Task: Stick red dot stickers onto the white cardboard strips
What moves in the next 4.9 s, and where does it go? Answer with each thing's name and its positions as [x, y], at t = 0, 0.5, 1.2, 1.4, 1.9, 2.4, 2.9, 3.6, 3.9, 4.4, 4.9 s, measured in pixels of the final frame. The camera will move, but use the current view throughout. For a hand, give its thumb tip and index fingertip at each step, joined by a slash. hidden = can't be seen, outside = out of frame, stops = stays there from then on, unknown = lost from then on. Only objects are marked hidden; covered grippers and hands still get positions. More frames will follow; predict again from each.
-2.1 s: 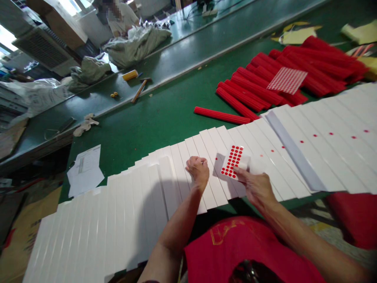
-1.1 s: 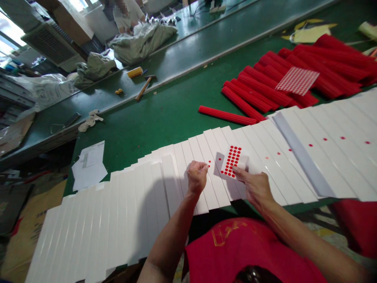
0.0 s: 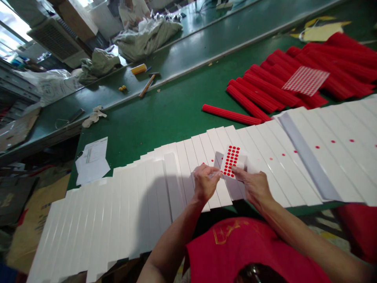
red dot sticker sheet: [233, 163] [232, 163] [229, 164] [223, 165] [211, 169] [207, 185] [206, 184] [204, 185] [204, 184] [203, 185] [205, 189]
red dot sticker: [221, 173] [204, 168] [191, 165] hidden hidden hidden hidden hidden hidden hidden hidden
left hand: [219, 172]/[218, 171] [202, 170]/[204, 171] [191, 169]/[192, 167] [194, 171]/[196, 171] [202, 178]/[200, 172] [193, 178]/[196, 172] [197, 174]/[192, 164] [197, 172]/[189, 160] [196, 171]/[187, 160] [195, 173]/[187, 163] [195, 169]/[196, 165]
right hand: [230, 168]/[234, 166] [231, 168]/[234, 166] [226, 170]/[231, 167] [222, 170]/[227, 166] [207, 174]/[211, 172] [214, 166]/[209, 159] [209, 166]/[212, 164] [204, 169]/[204, 170] [204, 168]/[203, 168] [202, 171]/[202, 170] [199, 175]/[204, 182]

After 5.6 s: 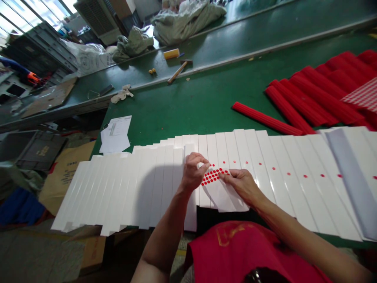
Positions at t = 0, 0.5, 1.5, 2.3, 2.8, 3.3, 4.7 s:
red dot sticker sheet: [224, 189] [218, 193] [199, 214] [209, 205] [271, 203] [357, 213] [365, 207]
bunch of white cardboard strips: [166, 186] [166, 186] [162, 187] [172, 184] [217, 180] [267, 175] [272, 175]
red dot sticker: [210, 165] [188, 178] [187, 179] hidden hidden hidden hidden
left hand: [207, 165]/[208, 166] [187, 176]/[188, 177] [134, 182]/[129, 185] [143, 180]/[145, 184] [193, 175]/[190, 181] [246, 163]/[237, 160] [259, 190]/[249, 168]
right hand: [219, 175]/[226, 185] [214, 179]/[219, 186] [193, 200]/[193, 201] [209, 188]/[204, 191] [277, 186]/[264, 186] [375, 195]/[350, 189] outside/[374, 193]

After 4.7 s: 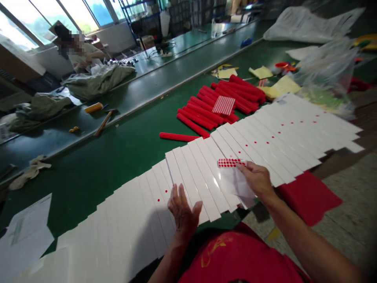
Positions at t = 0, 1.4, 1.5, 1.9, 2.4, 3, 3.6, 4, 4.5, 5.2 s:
red dot sticker sheet: [237, 177] [235, 201] [236, 200] [242, 203] [246, 201] [239, 200] [238, 199] [236, 198] [230, 197] [230, 197]
bunch of white cardboard strips: [200, 181] [200, 173] stops
red dot sticker: hidden [225, 173] [226, 172] [227, 163] [224, 157] hidden hidden hidden [215, 163] [215, 163]
left hand: [194, 201]/[180, 187] [222, 172]/[224, 173] [221, 172]/[223, 174] [224, 161]/[225, 164] [224, 160]/[223, 158] [226, 171]/[227, 173] [213, 162]/[213, 163] unknown
right hand: [237, 164]/[237, 165] [225, 180]/[226, 185] [225, 179]/[227, 185] [234, 181]/[234, 188] [240, 180]/[239, 185] [233, 180]/[233, 184] [232, 178]/[234, 184] [230, 178]/[232, 184] [224, 179]/[226, 183] [224, 177]/[225, 183]

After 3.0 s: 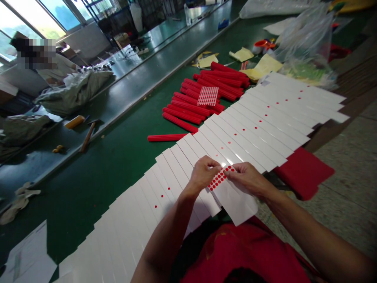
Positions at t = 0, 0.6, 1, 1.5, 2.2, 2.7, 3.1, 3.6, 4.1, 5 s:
red dot sticker sheet: [233, 194] [231, 194] [229, 193] [224, 193] [223, 193] [220, 196] [218, 198] [216, 200] [213, 203] [206, 206]
red dot sticker: hidden hidden hidden hidden hidden [207, 175] [190, 167] stops
red dot sticker: hidden hidden hidden hidden hidden hidden hidden hidden [198, 183] [181, 174]
left hand: [217, 166]/[218, 168] [205, 158]/[205, 159] unknown
right hand: [223, 175]/[225, 179] [223, 174]/[226, 178] [220, 174]/[224, 179] [215, 175]/[218, 179] [215, 174]/[217, 179] [211, 178]/[213, 182] [209, 179]/[212, 184] [208, 180]/[211, 185] [204, 184]/[206, 188] [198, 187]/[201, 192]

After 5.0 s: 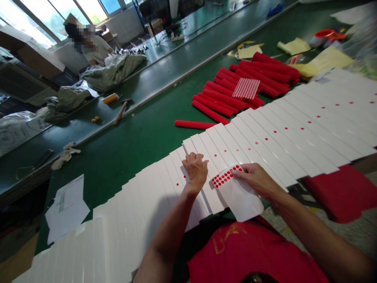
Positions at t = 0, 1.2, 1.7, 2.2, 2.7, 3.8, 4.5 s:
red dot sticker sheet: [237, 193] [233, 196] [230, 203] [218, 216] [168, 214] [179, 206] [184, 202]
left hand: [205, 161]/[204, 160] [196, 164]/[197, 166] [191, 170]/[186, 171] [198, 212]/[186, 190] [148, 225]/[145, 209] [166, 219]/[160, 202] [164, 212]/[167, 209]
right hand: [230, 172]/[232, 178] [226, 177]/[229, 181] [221, 187]/[225, 186] [204, 197]/[206, 198] [178, 213]/[182, 210] [166, 216]/[175, 210] [171, 209]/[179, 205]

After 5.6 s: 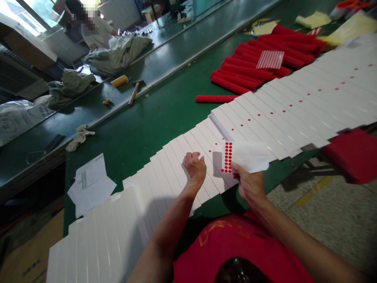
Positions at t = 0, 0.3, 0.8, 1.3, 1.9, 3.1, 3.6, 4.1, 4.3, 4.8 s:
red dot sticker sheet: [244, 157] [241, 156] [238, 156] [233, 156] [222, 159] [206, 180] [205, 178] [206, 182] [206, 181] [206, 178]
red dot sticker: hidden [219, 170] [203, 165] [194, 161] hidden hidden hidden hidden hidden hidden
left hand: [202, 158]/[201, 156] [216, 169]/[218, 170] [201, 165]/[203, 167] [191, 161]/[191, 161] [209, 165]/[208, 154] [197, 163]/[191, 153] [196, 159]/[191, 153] [200, 163]/[191, 152] [199, 161]/[189, 151] [196, 168]/[190, 156]
right hand: [231, 163]/[237, 160] [228, 161]/[233, 160] [225, 162]/[230, 161] [220, 163]/[226, 162] [227, 163]/[224, 160] [205, 162]/[206, 163] [203, 160]/[205, 163] [203, 162]/[204, 165] [202, 162]/[202, 163] [201, 162]/[206, 164]

